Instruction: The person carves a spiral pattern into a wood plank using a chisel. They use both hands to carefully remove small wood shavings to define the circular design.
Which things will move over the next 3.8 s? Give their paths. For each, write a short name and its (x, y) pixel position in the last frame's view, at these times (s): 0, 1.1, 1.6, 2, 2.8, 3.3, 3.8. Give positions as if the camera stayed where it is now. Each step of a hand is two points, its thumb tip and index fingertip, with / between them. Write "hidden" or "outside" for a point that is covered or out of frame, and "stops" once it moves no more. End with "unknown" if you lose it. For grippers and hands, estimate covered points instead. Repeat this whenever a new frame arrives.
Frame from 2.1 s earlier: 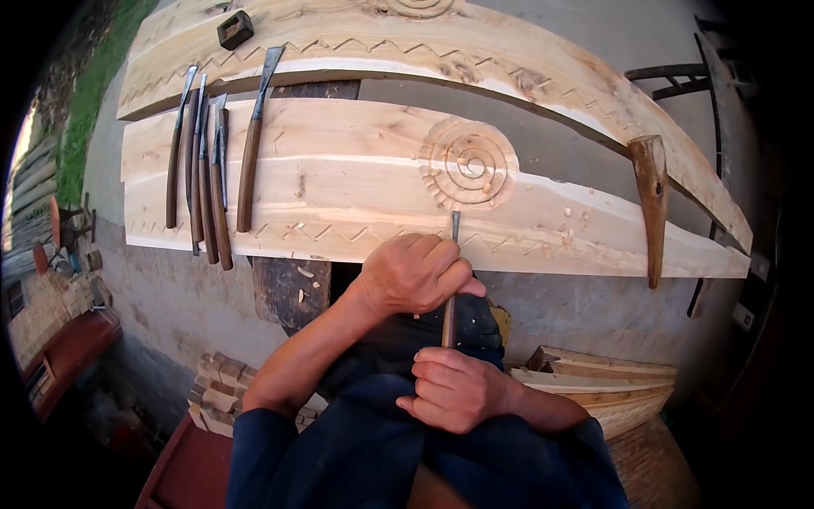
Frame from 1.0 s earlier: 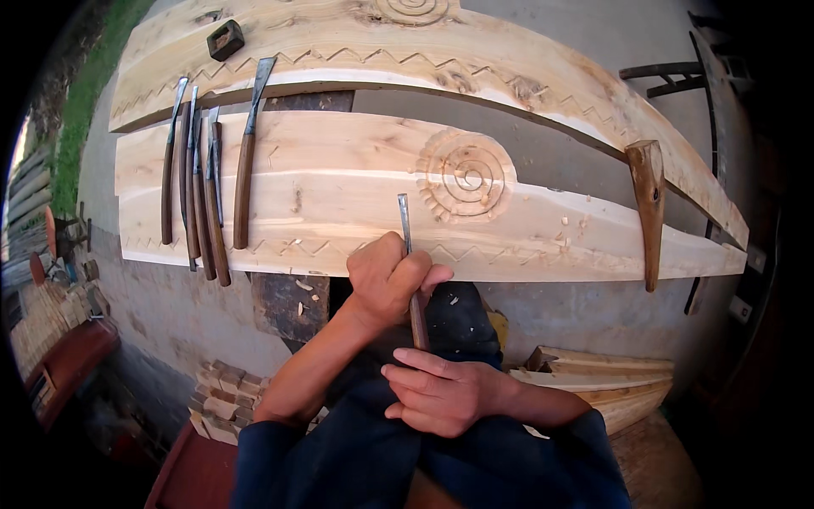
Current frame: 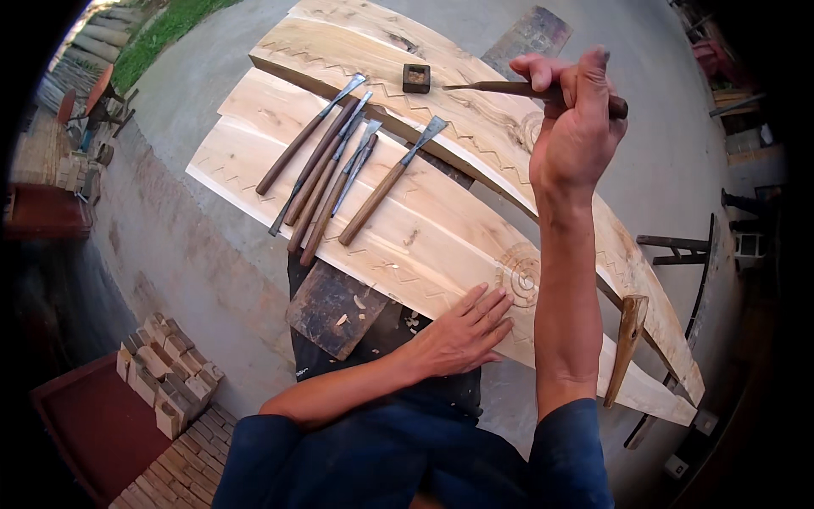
narrow chisel with wooden handle: (528, 90) (512, 388) (498, 386) (494, 388) stops
left hand: (498, 355)/(510, 318) (490, 360)/(522, 352) (489, 350)/(499, 342) (486, 351)/(495, 344) stops
right hand: (607, 50)/(553, 94) (508, 450)/(520, 417) (486, 432)/(500, 401) (484, 433)/(494, 405) (472, 428)/(487, 401) stops

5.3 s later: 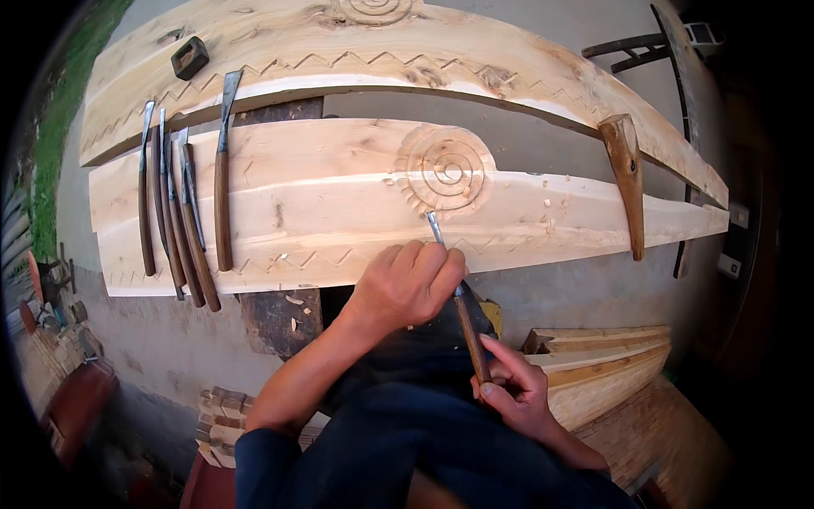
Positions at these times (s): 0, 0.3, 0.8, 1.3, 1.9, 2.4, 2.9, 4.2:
narrow chisel with wooden handle: (463, 309) (485, 318) (461, 319) (458, 318) (457, 316) (457, 312) (462, 314) (482, 313)
left hand: (454, 266)/(448, 257) (469, 263)/(459, 257) (467, 277)/(450, 270) (463, 275)/(447, 269) (471, 275)/(443, 281) (467, 267)/(444, 273) (472, 270)/(447, 270) (494, 276)/(464, 278)
right hand: (484, 385)/(484, 331) (480, 425)/(504, 364) (431, 393)/(464, 382) (430, 387)/(463, 381) (427, 383)/(457, 378) (430, 373)/(459, 371) (435, 378)/(466, 376) (469, 372)/(485, 368)

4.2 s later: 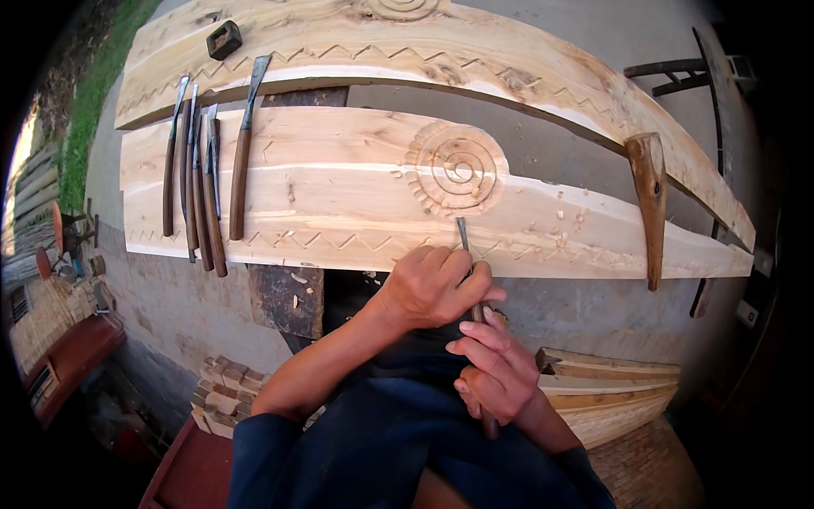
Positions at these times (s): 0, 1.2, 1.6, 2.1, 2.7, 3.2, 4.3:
narrow chisel with wooden handle: (478, 318) (473, 321) (473, 320) (472, 319) (473, 310) (471, 318) (214, 17)
left hand: (498, 283)/(466, 280) (489, 283)/(460, 282) (490, 280)/(458, 282) (490, 275)/(457, 283) (490, 267)/(459, 277) (482, 279)/(469, 264) (481, 274)/(476, 234)
right hand: (454, 376)/(471, 374) (446, 378)/(466, 377) (443, 377)/(464, 377) (442, 376)/(463, 374) (446, 364)/(467, 364) (447, 398)/(471, 384) outside/(212, 23)

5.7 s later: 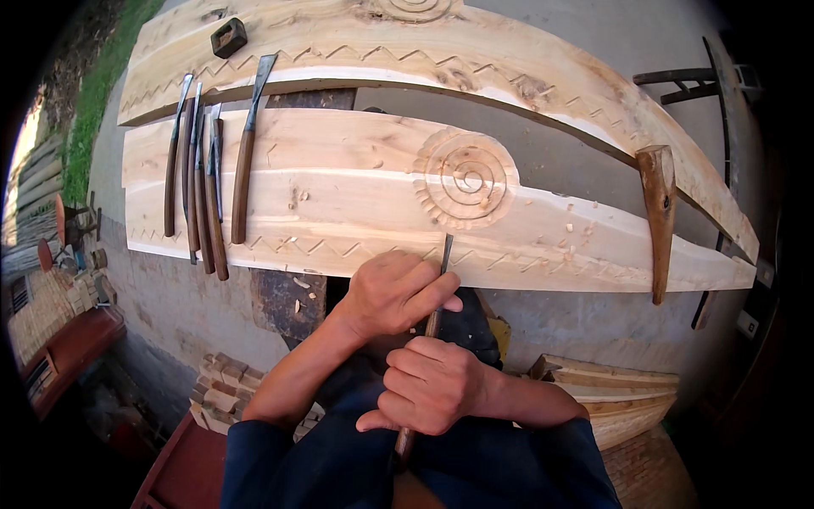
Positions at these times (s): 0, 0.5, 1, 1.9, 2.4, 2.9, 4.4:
narrow chisel with wooden handle: (431, 331) (425, 327) (420, 317) (425, 317) (443, 330) (428, 330) (431, 325)
left hand: (460, 300)/(454, 276) (457, 286)/(447, 272) (451, 290)/(449, 265) (456, 288)/(456, 261) (468, 303)/(473, 276) (456, 300)/(459, 273) (461, 296)/(462, 264)
right hand: (362, 414)/(414, 397) (355, 404)/(414, 387) (352, 373)/(402, 368) (362, 369)/(411, 366) (378, 391)/(423, 382) (364, 385)/(410, 380) (364, 383)/(413, 379)

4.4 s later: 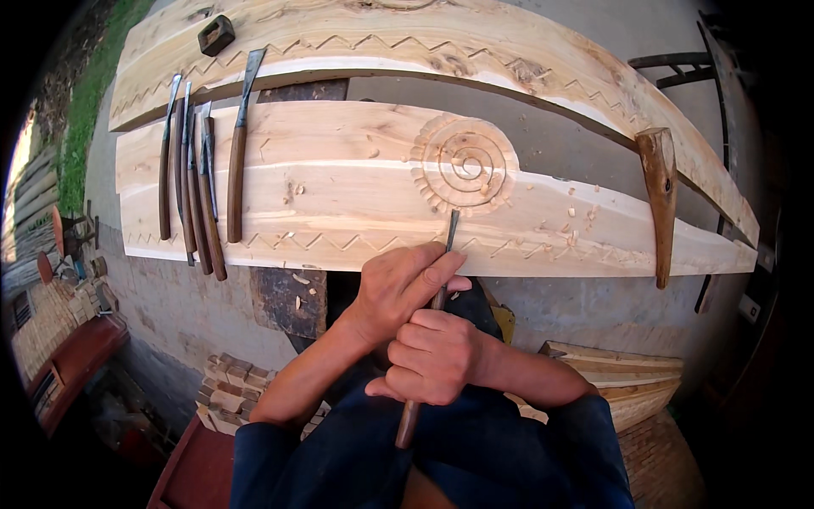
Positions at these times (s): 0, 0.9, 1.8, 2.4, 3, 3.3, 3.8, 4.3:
narrow chisel with wooden handle: (435, 317) (441, 321) (441, 310) (425, 323) (417, 320) (424, 310) (423, 318) (426, 305)
right hand: (369, 379)/(419, 372) (376, 391)/(427, 376) (378, 374)/(425, 364) (360, 384)/(410, 378) (348, 376)/(403, 374) (354, 367)/(406, 362) (353, 378)/(408, 373) (356, 364)/(404, 360)

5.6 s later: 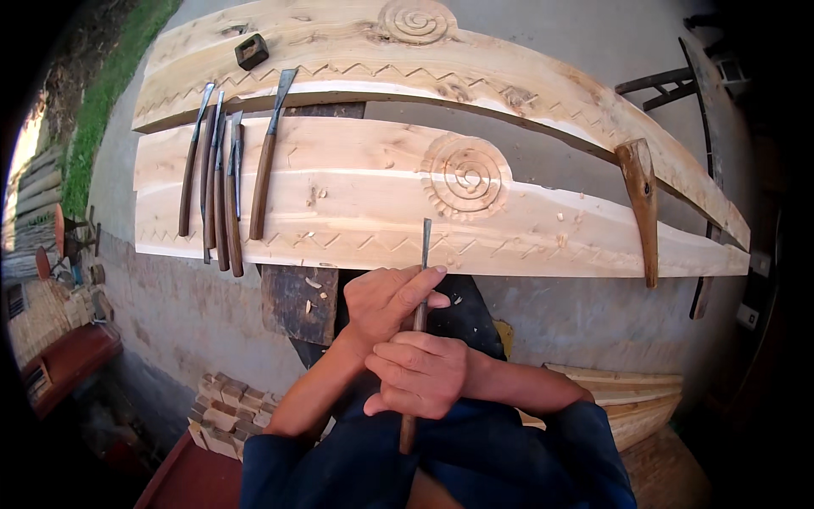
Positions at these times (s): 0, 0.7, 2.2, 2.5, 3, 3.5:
narrow chisel with wooden handle: (418, 326) (559, 217) (488, 319) (471, 321) (460, 318) (458, 312)
left hand: (442, 300)/(445, 271) (462, 260)/(450, 207) (487, 282)/(498, 260) (477, 277)/(478, 262) (468, 275)/(468, 259) (470, 278)/(471, 259)
right hand: (363, 406)/(394, 381) (542, 307)/(550, 230) (465, 371)/(488, 327) (424, 390)/(456, 372) (412, 383)/(450, 373) (414, 370)/(451, 362)

